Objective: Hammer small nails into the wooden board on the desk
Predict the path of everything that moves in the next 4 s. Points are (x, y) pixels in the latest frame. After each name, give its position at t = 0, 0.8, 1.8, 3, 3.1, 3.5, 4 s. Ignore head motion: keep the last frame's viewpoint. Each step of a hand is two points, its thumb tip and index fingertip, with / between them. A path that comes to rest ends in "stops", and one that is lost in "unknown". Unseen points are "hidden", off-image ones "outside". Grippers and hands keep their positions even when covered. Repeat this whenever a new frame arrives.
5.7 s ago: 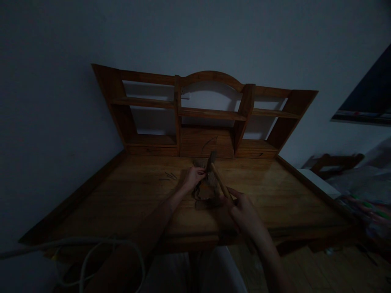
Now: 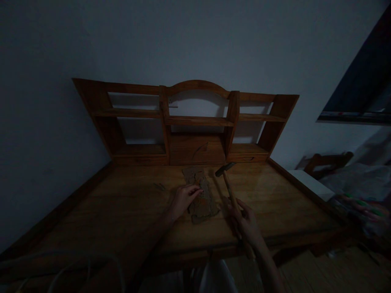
wooden-handled hammer: (235, 203) (233, 204) (220, 218) (235, 202) (237, 199) stops
small metal nail: (195, 196) (198, 189) (198, 199) (201, 190) stops
right hand: (231, 206)/(230, 200) (230, 209)/(230, 201) (220, 236)/(221, 217) (230, 209)/(234, 197) (233, 204)/(235, 195) (236, 201)/(236, 196) (236, 202)/(236, 195)

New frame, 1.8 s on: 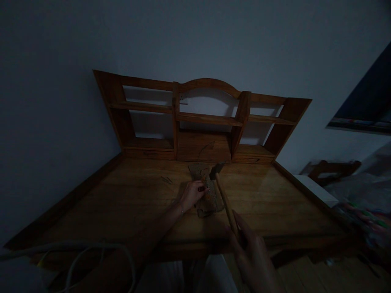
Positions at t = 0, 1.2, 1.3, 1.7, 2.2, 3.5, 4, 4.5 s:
wooden-handled hammer: (229, 212) (244, 198) (245, 196) (247, 198) stops
small metal nail: (205, 194) (209, 185) (209, 186) (210, 185) (210, 185) hidden hidden hidden
left hand: (209, 189)/(206, 192) (208, 186)/(208, 183) stops
right hand: (230, 227)/(230, 211) (240, 204)/(242, 194) (242, 200)/(242, 192) (244, 198)/(243, 194) (244, 199)/(242, 193) (247, 200)/(243, 195) stops

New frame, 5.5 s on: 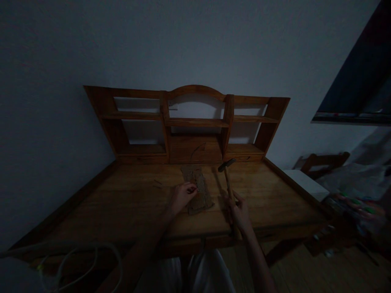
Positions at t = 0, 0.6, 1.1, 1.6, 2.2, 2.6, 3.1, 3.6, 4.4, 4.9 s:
wooden-handled hammer: (231, 196) (232, 206) (211, 215) (224, 203) (230, 200) (229, 201) (213, 209) (211, 211) (209, 216) (209, 207)
left hand: (197, 190)/(197, 191) (196, 192)/(196, 195) (195, 192)/(195, 194) (196, 190)/(196, 191) (191, 190)/(200, 184) (191, 189)/(197, 178) (186, 185)/(186, 171) (186, 185)/(186, 172) (187, 185)/(189, 175) (186, 185)/(189, 175)
right hand: (229, 197)/(227, 193) (229, 207)/(229, 200) (209, 227)/(211, 212) (221, 208)/(224, 198) (227, 200)/(226, 194) (225, 202)/(224, 196) (210, 212)/(206, 200) (207, 215)/(203, 202) (207, 220)/(204, 208) (205, 208)/(202, 196)

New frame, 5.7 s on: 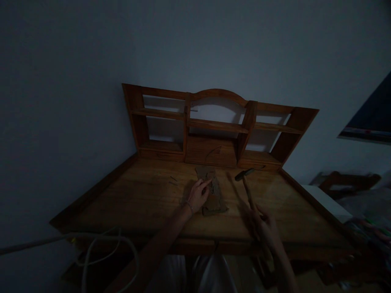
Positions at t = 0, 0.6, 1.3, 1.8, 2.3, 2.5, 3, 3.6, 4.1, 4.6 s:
small metal nail: hidden hidden (203, 177) (205, 178) (204, 179) (204, 180) (207, 181) (214, 192) stops

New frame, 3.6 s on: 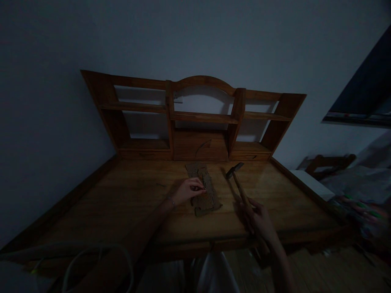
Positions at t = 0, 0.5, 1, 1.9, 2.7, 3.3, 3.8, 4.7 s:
wooden-handled hammer: (247, 203) (248, 204) (244, 207) (223, 224) (234, 218) (228, 222) (237, 213) (240, 199)
right hand: (244, 203)/(240, 198) (243, 204)/(240, 198) (243, 211)/(241, 199) (225, 238)/(225, 220) (232, 236)/(233, 218) (226, 238)/(227, 219) (236, 222)/(234, 211) (239, 201)/(235, 197)

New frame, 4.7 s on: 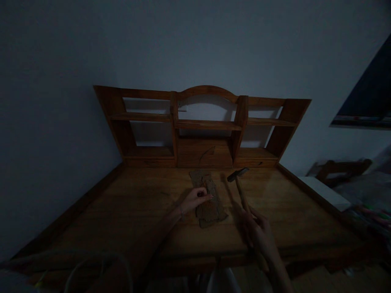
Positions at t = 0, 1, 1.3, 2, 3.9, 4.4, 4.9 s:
small metal nail: (165, 194) (165, 194) (165, 194) (165, 194) hidden (168, 178) (180, 182)
left hand: (212, 196)/(206, 200) (211, 193)/(206, 198) (211, 190)/(205, 197) (211, 191)/(206, 197) (165, 188)/(163, 186) (167, 178)/(167, 179) (182, 181)/(180, 181)

